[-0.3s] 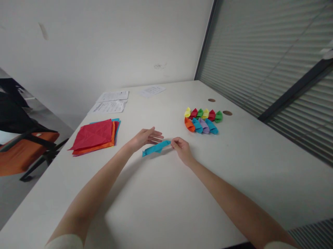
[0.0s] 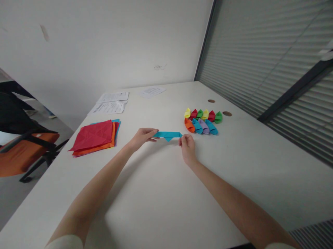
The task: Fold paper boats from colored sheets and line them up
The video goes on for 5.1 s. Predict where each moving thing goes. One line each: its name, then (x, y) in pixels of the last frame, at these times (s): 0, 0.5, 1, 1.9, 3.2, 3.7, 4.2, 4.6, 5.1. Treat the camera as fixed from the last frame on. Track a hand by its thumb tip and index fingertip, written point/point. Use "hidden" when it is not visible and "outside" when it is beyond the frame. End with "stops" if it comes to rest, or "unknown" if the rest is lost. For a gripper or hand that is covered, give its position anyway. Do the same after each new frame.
blue folded paper: (168, 136) (168, 136) (169, 136) (164, 139) (167, 149) (167, 148) (165, 148) (165, 147) (163, 143)
left hand: (157, 131)/(159, 131) (158, 137)/(157, 136) (156, 136)/(156, 133) (161, 142)/(162, 138) (167, 145)/(169, 142) (168, 142)/(168, 140) (162, 136)/(163, 137) (162, 141)/(159, 137) (165, 145)/(161, 138)
right hand: (183, 135)/(182, 138) (182, 136)/(182, 137) (180, 137)/(180, 135) (177, 138)/(178, 139) (170, 144)/(173, 135) (164, 152)/(166, 140) (166, 150)/(161, 144) (166, 148)/(162, 144) (165, 150)/(167, 134)

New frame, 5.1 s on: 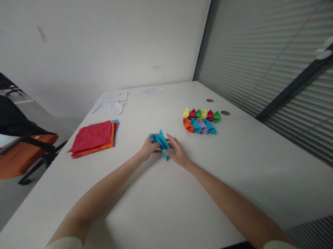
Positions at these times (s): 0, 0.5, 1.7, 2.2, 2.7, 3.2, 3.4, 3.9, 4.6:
blue folded paper: (162, 143) (156, 136) (154, 135) (163, 153) (156, 155) (155, 156) (157, 153) (161, 156) (161, 160)
left hand: (164, 145)/(160, 138) (159, 139)/(153, 136) (155, 136)/(147, 133) (162, 152)/(167, 142) (164, 149)/(167, 146) (165, 146)/(166, 147) (163, 143)/(163, 138) (165, 145)/(165, 141) (166, 147)/(168, 145)
right hand: (164, 150)/(166, 134) (167, 145)/(167, 142) (164, 149)/(162, 150) (174, 142)/(172, 134) (170, 143)/(169, 143) (168, 145)/(166, 145) (171, 143)/(170, 142) (171, 143)/(166, 142) (169, 146)/(168, 140)

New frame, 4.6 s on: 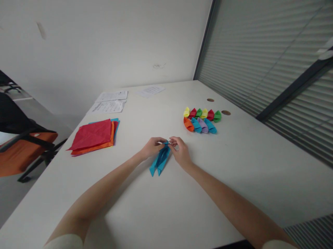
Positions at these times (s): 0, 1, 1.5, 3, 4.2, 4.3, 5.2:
right hand: (170, 144)/(169, 139) (164, 146)/(168, 146) (167, 143)/(170, 145) (165, 146)/(165, 143) stops

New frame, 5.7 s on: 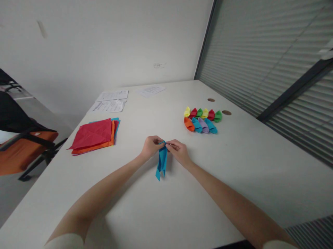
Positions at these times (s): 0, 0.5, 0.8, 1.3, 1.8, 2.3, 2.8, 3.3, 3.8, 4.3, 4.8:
blue folded paper: (162, 160) (156, 163) (153, 164) (152, 163) (154, 158) (153, 159) (154, 157) (156, 157) (153, 157) (152, 157) (159, 143)
left hand: (165, 144)/(164, 144) (163, 148)/(169, 138) (162, 150)/(170, 140) (163, 150)/(168, 144) (162, 144)/(163, 145) (161, 146)/(163, 146) (162, 145)/(162, 141) (165, 146)/(164, 144) (163, 146)/(166, 142) (162, 153)/(166, 147) (157, 126)/(156, 126)
right hand: (166, 146)/(165, 145) (165, 147)/(165, 147) (164, 150)/(164, 151) (165, 148)/(165, 151) (164, 147)/(166, 146) (164, 148)/(165, 147) (164, 147)/(165, 146) (166, 146)/(166, 145) (166, 145)/(166, 144) (164, 150)/(164, 152) (168, 145)/(169, 144)

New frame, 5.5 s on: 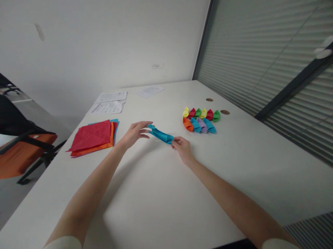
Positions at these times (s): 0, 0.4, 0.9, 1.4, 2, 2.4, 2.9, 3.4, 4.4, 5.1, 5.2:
blue folded paper: (161, 136) (162, 135) (162, 137) (163, 137) (165, 135) (164, 135) (166, 135) (167, 138) (166, 138) (165, 144) (165, 144)
left hand: (147, 123)/(153, 124) (154, 132)/(154, 122) (150, 133)/(155, 126) (155, 132)/(154, 129) (157, 136)/(155, 127) (155, 133)/(153, 126) (156, 137)/(157, 134) (157, 141)/(155, 139) (156, 142)/(155, 133) (158, 146)/(159, 142) (157, 146)/(159, 142)
right hand: (170, 141)/(172, 141) (170, 140)/(172, 141) (172, 140)/(173, 140) (174, 139)/(175, 139) (175, 137)/(177, 137) (177, 137)/(178, 137) (178, 135)/(180, 135) (178, 135)/(179, 135) (178, 135)/(179, 135) (175, 136)/(174, 136) (175, 136)/(173, 136)

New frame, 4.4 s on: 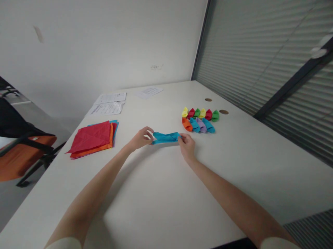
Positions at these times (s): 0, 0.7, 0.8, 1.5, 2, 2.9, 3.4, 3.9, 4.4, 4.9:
blue folded paper: (166, 138) (165, 144) (165, 144) (161, 132) (162, 130) (164, 129) (162, 129) (160, 129) (155, 135) (155, 138)
left hand: (156, 142)/(155, 134) (157, 147)/(159, 143) (157, 147)/(159, 143) (153, 139)/(156, 141) (158, 139)/(159, 143) (164, 144)/(164, 136) (166, 145)/(165, 139) (165, 141)/(163, 143) (164, 144)/(163, 142) (167, 146)/(166, 141)
right hand: (178, 136)/(178, 135) (174, 137)/(174, 136) (174, 137)/(173, 136) (162, 147)/(159, 141) (164, 147)/(160, 146) (165, 145)/(163, 142) (166, 145)/(162, 145) (163, 150)/(159, 145) (166, 145)/(163, 144) (167, 143)/(165, 141)

